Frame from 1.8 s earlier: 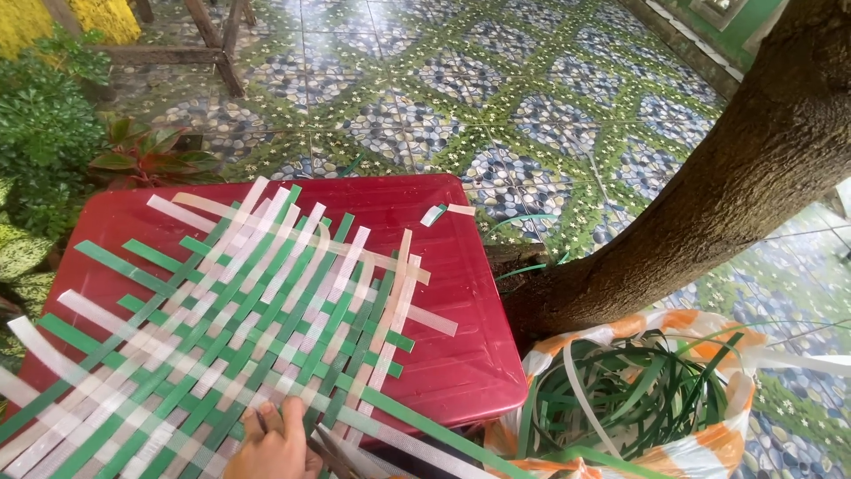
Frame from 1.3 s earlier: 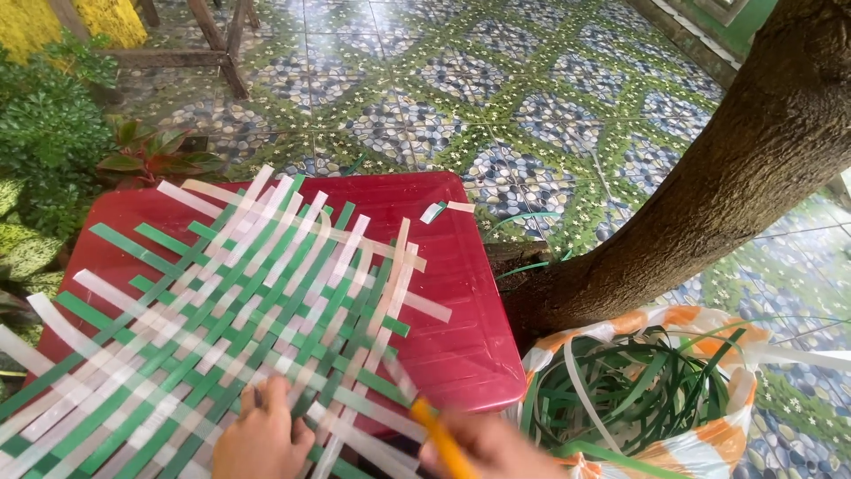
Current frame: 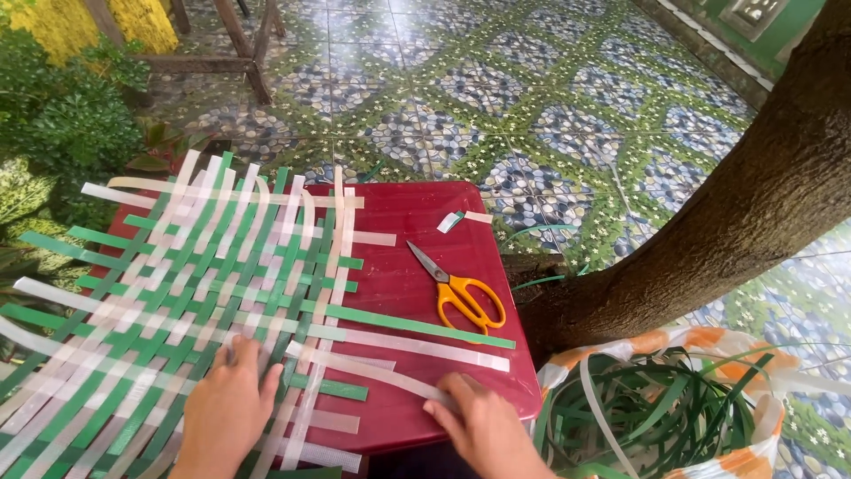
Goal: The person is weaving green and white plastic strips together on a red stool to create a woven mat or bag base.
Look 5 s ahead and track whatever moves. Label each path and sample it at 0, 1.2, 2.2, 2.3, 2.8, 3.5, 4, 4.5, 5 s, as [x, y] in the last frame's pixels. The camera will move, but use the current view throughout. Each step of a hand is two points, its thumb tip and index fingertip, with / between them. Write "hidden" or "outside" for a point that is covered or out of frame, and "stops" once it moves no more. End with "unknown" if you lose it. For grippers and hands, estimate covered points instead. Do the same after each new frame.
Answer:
green and white woven mat: [179, 319] [200, 357] [199, 349] [199, 350] [201, 347] [198, 350] [200, 348] [204, 359] [200, 354]
long white plastic strip: [412, 386] [434, 372] [436, 371] [434, 373] [424, 373] [422, 374] [436, 366] [429, 350] [420, 355]
left hand: [277, 368]/[257, 352] [307, 441]/[314, 382] [318, 415]/[334, 377] [316, 415]/[334, 377] [320, 416]/[320, 374] [296, 393]/[292, 406] [294, 389]/[288, 404] [310, 384]/[310, 391] [303, 388]/[312, 392]
right hand: [425, 405]/[439, 402] [425, 367]/[449, 370] [423, 364]/[449, 371] [423, 366]/[448, 373] [408, 367]/[432, 373] [437, 369]/[466, 380] [531, 351]/[580, 358] [364, 384]/[375, 361] [381, 374]/[384, 360]

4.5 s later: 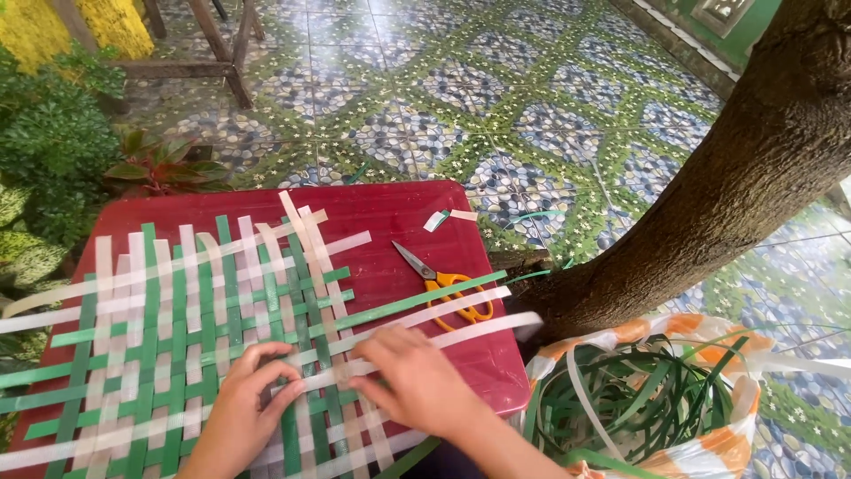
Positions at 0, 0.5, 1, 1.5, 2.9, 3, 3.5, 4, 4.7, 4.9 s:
green and white woven mat: [193, 362] [189, 357] [187, 356] [188, 358] [195, 365] [201, 366] [189, 372] [197, 371] [209, 364] [217, 361]
long white plastic strip: [419, 346] [409, 351] [412, 359] [416, 359] [431, 433] [407, 471] [326, 422] [321, 422] [303, 440] [300, 438]
left hand: [300, 383]/[301, 391] [294, 387]/[304, 391] [311, 402]/[314, 383] [305, 393]/[317, 366] [321, 423]/[291, 399] [318, 436]/[285, 399] [305, 431]/[282, 404] [309, 434]/[285, 408] [259, 449]/[267, 432] [286, 446]/[274, 452]
right hand: [355, 379]/[365, 357] [371, 371]/[374, 357] [387, 370]/[390, 359] [398, 368]/[400, 357] [342, 417]/[381, 436] [340, 428]/[376, 441] [323, 425]/[347, 438] [339, 422]/[346, 425] [318, 460]/[332, 454] [297, 463]/[325, 461]

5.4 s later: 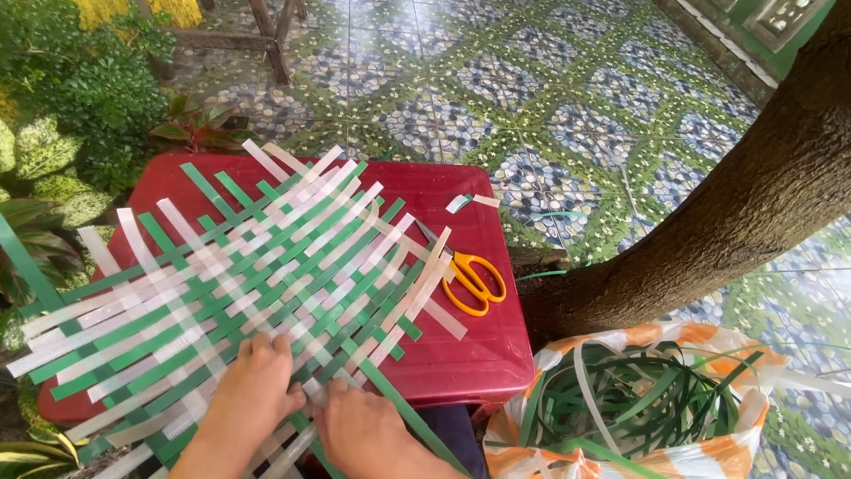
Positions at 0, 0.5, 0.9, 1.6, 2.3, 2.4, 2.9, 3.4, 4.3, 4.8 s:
green and white woven mat: [249, 306] [241, 307] [242, 307] [240, 308] [236, 305] [237, 309] [235, 310] [234, 309] [233, 309] [228, 313]
long white plastic strip: [315, 392] [373, 455] [373, 462] [380, 449] [375, 470] [381, 466] [413, 443] [419, 446] [429, 453] [425, 464]
left hand: [286, 394]/[280, 364] [301, 399]/[295, 360] [304, 392]/[297, 361] [295, 397]/[295, 365] [283, 392]/[291, 370] [288, 394]/[292, 363] [293, 400]/[297, 365] [295, 400]/[296, 367] stops
right hand: [321, 413]/[342, 409] [322, 393]/[339, 414] [311, 386]/[338, 396] [305, 382]/[335, 401] [305, 380]/[333, 393] [304, 383]/[332, 399] [337, 438]/[315, 379] [332, 424]/[312, 402] [333, 395]/[307, 387] [329, 410]/[305, 382]

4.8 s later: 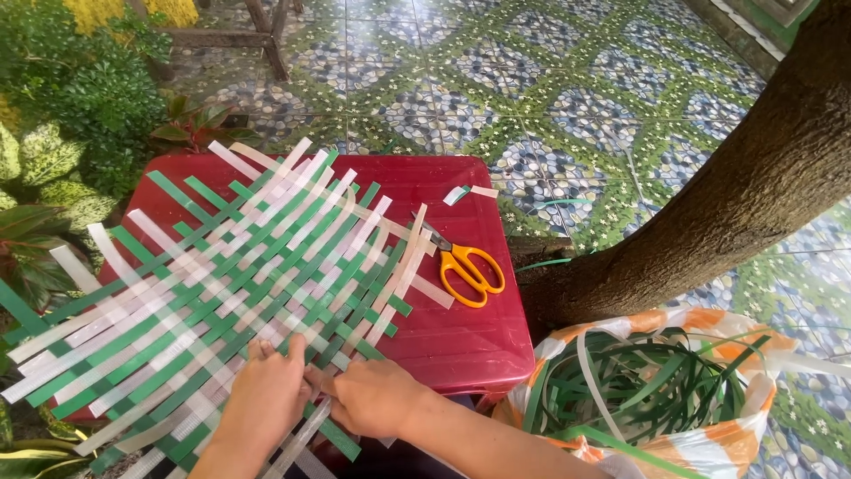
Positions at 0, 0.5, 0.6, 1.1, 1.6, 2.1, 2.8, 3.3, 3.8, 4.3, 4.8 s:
long white plastic strip: [424, 449] [420, 460] [422, 460] [425, 444] [411, 420] [417, 443] [420, 448] [422, 450] [423, 452] [425, 453] [430, 456]
left hand: [295, 388]/[295, 362] [286, 383]/[284, 339] [293, 387]/[282, 328] [293, 384]/[292, 328] [298, 384]/[294, 388] [295, 383]/[295, 367] [296, 382]/[291, 331] [294, 381]/[293, 332] [280, 380]/[286, 331] [287, 385]/[290, 333] [295, 382]/[290, 331]
right hand: [328, 399]/[304, 372] [332, 404]/[304, 379] [333, 407]/[307, 383] [344, 406]/[308, 376] [342, 390]/[314, 383] [332, 392]/[346, 390] [337, 395]/[314, 367] [349, 394]/[326, 379] [340, 402]/[311, 363] [340, 399]/[307, 371] [344, 401]/[310, 371]

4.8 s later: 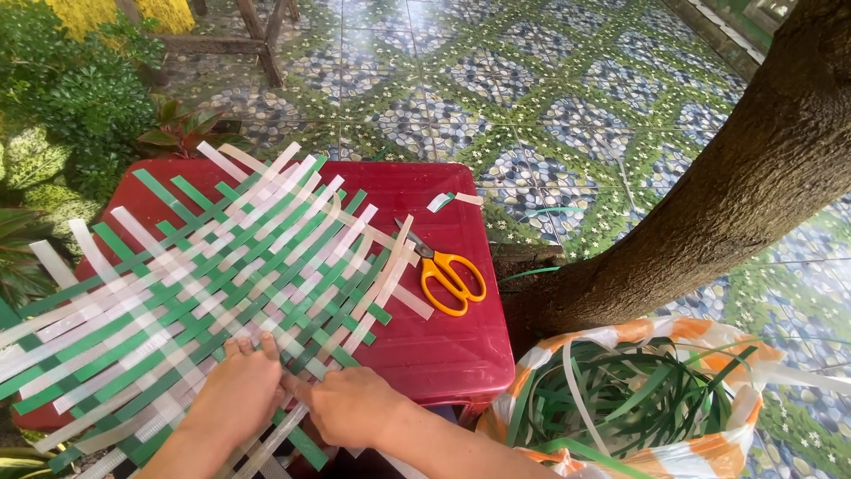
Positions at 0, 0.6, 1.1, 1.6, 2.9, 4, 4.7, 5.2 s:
green and white woven mat: [207, 309] [209, 306] [207, 306] [207, 303] [188, 307] [189, 300] [189, 300] [195, 309]
long white plastic strip: [402, 467] [408, 456] [403, 454] hidden [311, 390] [321, 397] [309, 388] [307, 389]
left hand: [270, 389]/[267, 337] [271, 376]/[265, 350] [261, 383]/[279, 352] [249, 386]/[277, 358] [282, 403]/[250, 332] [284, 406]/[250, 333] [286, 406]/[250, 332] [259, 361]/[244, 338]
right hand: [315, 409]/[282, 378] [313, 406]/[282, 378] [319, 406]/[285, 377] [320, 407]/[287, 369] [326, 412]/[318, 378] [327, 394]/[336, 399] [310, 383]/[319, 390] [315, 384]/[323, 394]

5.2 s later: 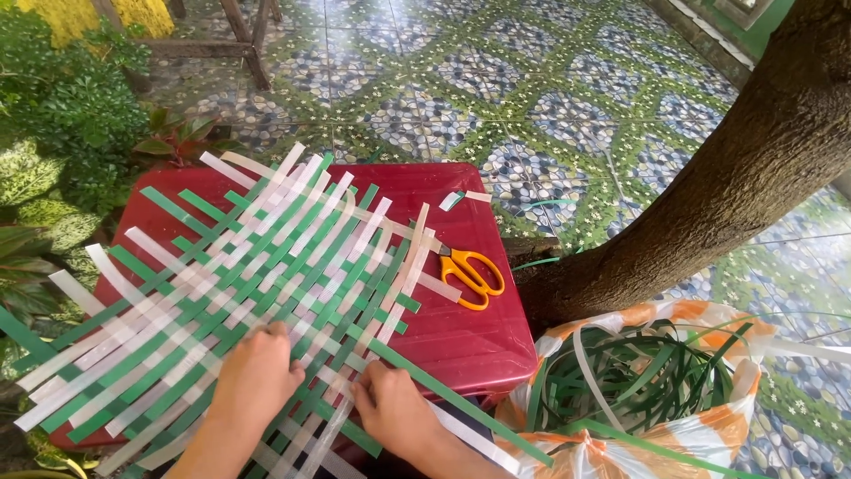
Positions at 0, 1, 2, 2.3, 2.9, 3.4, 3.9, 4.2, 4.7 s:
long white plastic strip: [348, 391] [349, 387] hidden hidden hidden [373, 402] [364, 397] [363, 398] [357, 394]
right hand: [355, 385]/[364, 395] [354, 383]/[365, 385] [335, 385]/[316, 357] [352, 391]/[312, 355] [341, 392]/[312, 352] [381, 421]/[376, 394] [373, 422]/[369, 387] [372, 421]/[368, 386] [369, 412]/[360, 379]

